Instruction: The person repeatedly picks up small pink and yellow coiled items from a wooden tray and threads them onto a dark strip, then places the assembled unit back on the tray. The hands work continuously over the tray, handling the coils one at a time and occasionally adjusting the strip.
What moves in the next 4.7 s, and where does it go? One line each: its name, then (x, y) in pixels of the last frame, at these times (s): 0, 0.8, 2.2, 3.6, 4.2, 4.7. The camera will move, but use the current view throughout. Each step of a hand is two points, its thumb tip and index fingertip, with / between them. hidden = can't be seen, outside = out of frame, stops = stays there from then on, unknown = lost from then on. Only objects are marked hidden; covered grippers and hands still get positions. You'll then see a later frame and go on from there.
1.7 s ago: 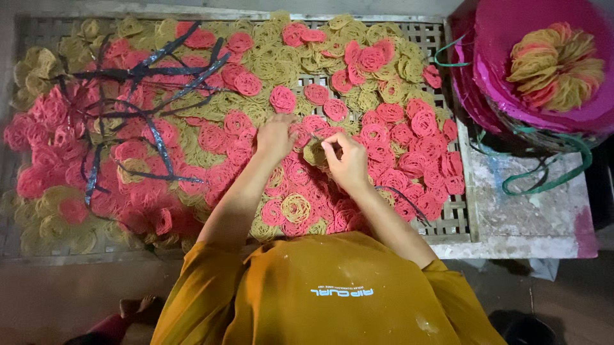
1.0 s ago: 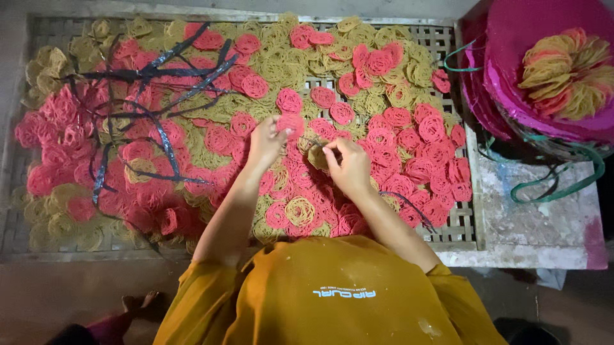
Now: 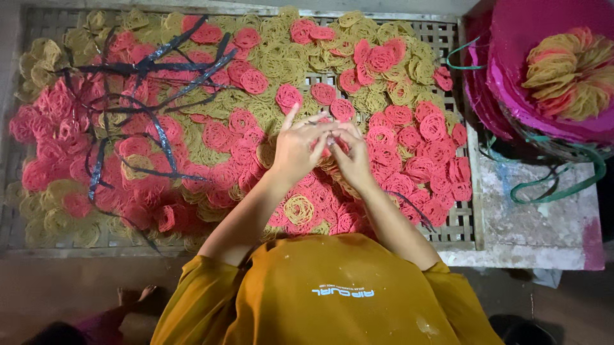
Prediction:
dark strip with threaded coils: (357, 179) (349, 176) (354, 177) (374, 167) stops
pink coil: hidden (277, 120) (328, 147) hidden hidden hidden
yellow coil: hidden hidden hidden (312, 138) (303, 144) (313, 156)
left hand: (325, 137)/(338, 123) (274, 117)/(277, 100) (324, 122)/(323, 78) (314, 147)/(311, 122) (295, 143)/(301, 134) (307, 152)/(312, 143)
right hand: (326, 140)/(322, 138) (312, 146)/(314, 146) (396, 193)/(399, 195) (344, 156)/(343, 154) (330, 161)/(335, 161) (324, 157)/(328, 155)

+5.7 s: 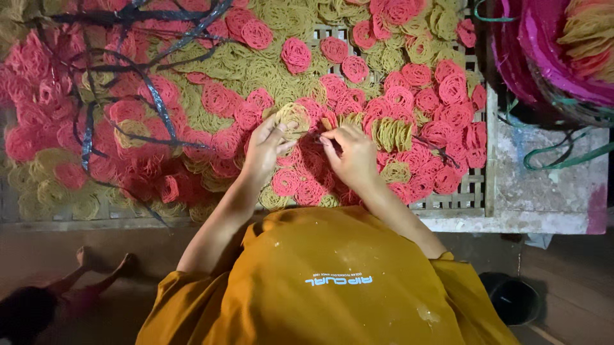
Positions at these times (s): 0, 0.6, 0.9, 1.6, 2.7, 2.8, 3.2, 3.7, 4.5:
yellow coil: (292, 121) (313, 118) (308, 117) (317, 122) (328, 130) (327, 130) hidden hidden hidden
yellow coil: hidden hidden hidden hidden (283, 88) (284, 85) (296, 101) (298, 107) (312, 99)
left hand: (283, 124)/(289, 112) (300, 125)/(308, 113) (296, 124)/(303, 109) (300, 127)/(312, 115) (291, 95)/(293, 83) (293, 83)/(295, 78) (285, 97)/(291, 85) (286, 102)/(292, 88) (298, 113)/(310, 108)
right hand: (324, 139)/(327, 136) (322, 129)/(329, 130) (322, 130)/(329, 131) (319, 131)/(323, 126) (341, 121)/(339, 120) (337, 123)/(337, 122) (328, 119)/(333, 117) (331, 123)/(334, 117) (337, 110)/(333, 101)

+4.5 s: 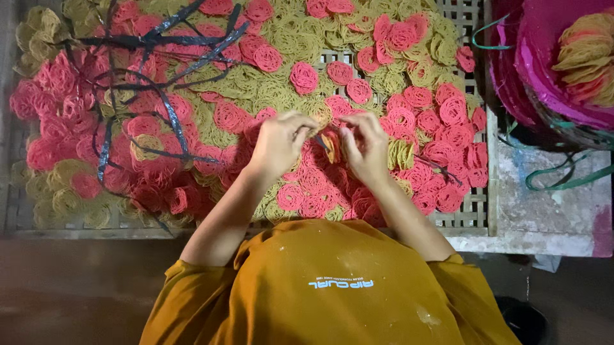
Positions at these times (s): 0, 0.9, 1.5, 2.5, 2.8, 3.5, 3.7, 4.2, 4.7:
yellow coil: (318, 118) (329, 135) (328, 142) hidden hidden hidden hidden hidden hidden
left hand: (304, 131)/(316, 127) (321, 130)/(330, 125) (323, 125)/(326, 119) (290, 132)/(290, 121) (294, 135)/(293, 125) (300, 137)/(298, 127) stops
right hand: (341, 128)/(338, 120) (328, 146)/(329, 126) (343, 141)/(337, 135) (324, 144)/(325, 139) stops

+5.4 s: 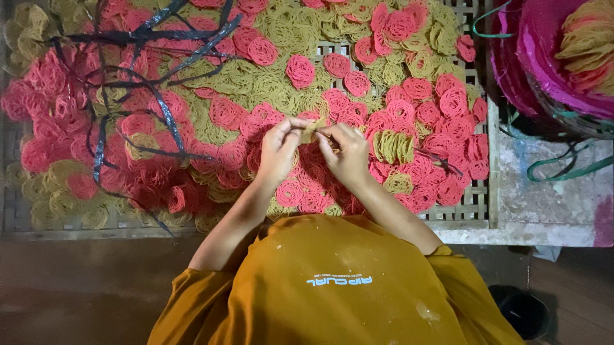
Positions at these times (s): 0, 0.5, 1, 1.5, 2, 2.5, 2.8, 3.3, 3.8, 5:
yellow coil: (311, 130) (327, 139) (317, 140) (333, 140) hidden hidden hidden hidden hidden hidden
yellow coil: hidden hidden hidden hidden (290, 132) (291, 133) (306, 135) (327, 141) (330, 142) (327, 147)
left hand: (301, 132)/(309, 126) (319, 131)/(324, 126) (312, 120)/(313, 119) (301, 144)/(307, 117) (278, 125)/(288, 116) (281, 127)/(289, 113) (294, 132)/(307, 118) (321, 131)/(333, 123) (325, 126)/(335, 122) (261, 92)/(260, 92)
right hand: (320, 135)/(322, 133) (342, 138)/(338, 124) (320, 140)/(314, 120) (346, 121)/(338, 120) (319, 145)/(320, 140) (321, 142)/(324, 142) (315, 144)/(319, 141) (340, 131)/(333, 116) (337, 137)/(333, 123) (325, 132)/(325, 128)

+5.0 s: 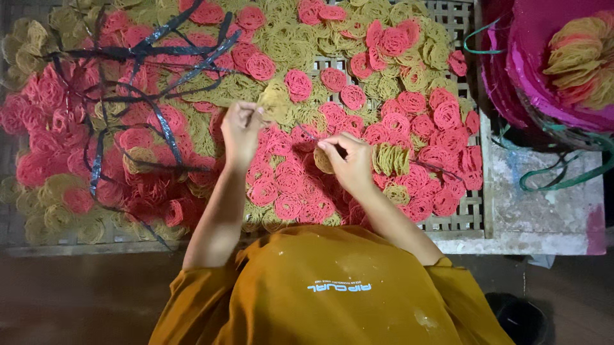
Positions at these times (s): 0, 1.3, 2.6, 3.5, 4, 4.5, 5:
yellow coil: (274, 103) (321, 156) hidden hidden hidden hidden hidden
yellow coil: hidden hidden (307, 122) (320, 154) (323, 159) hidden hidden
yellow coil: hidden hidden hidden hidden (304, 112) (297, 122) (313, 130)
left hand: (258, 105)/(257, 105) (279, 95)/(256, 74) (294, 131)/(291, 119) (333, 131)/(341, 113) (304, 105)/(309, 94) (289, 124)/(300, 110) (300, 129)/(317, 120)
right hand: (322, 144)/(322, 140) (331, 144)/(323, 143) (320, 144)/(321, 144) (328, 141)/(325, 136) (335, 143)/(328, 133) (318, 139)/(320, 138) (318, 139)/(318, 137)

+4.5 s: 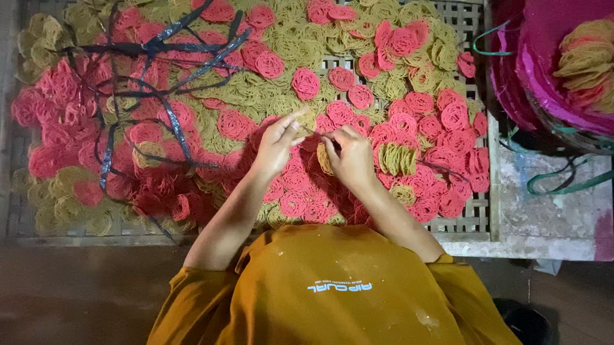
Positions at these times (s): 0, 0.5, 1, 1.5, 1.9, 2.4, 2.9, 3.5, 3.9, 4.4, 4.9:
yellow coil: (304, 121) (319, 129) (324, 154) (324, 158) hidden hidden hidden hidden hidden hidden hidden
pink coil: hidden hidden hidden (285, 127) (297, 131) (303, 128) (317, 133) (325, 151) (329, 163) hidden hidden
pink coil: hidden hidden hidden hidden hidden hidden hidden hidden (293, 120) (309, 130) (315, 148)
left hand: (296, 123)/(307, 109) (306, 128)/(323, 119) (323, 131)/(332, 123) (279, 137)/(286, 121) (282, 133)/(284, 120) (291, 133)/(301, 112) (302, 136)/(317, 125) (306, 133)/(318, 108) (287, 127)/(290, 121) (295, 132)/(299, 119) (308, 137)/(313, 130)
right hand: (324, 138)/(326, 137) (324, 138)/(325, 136) (330, 140)/(328, 142) (331, 148)/(328, 143) (322, 143)/(325, 142) (320, 144)/(328, 147) (322, 141)/(324, 142) (337, 140)/(331, 140) (329, 144)/(327, 140) (325, 141)/(327, 142) (344, 134)/(336, 121)

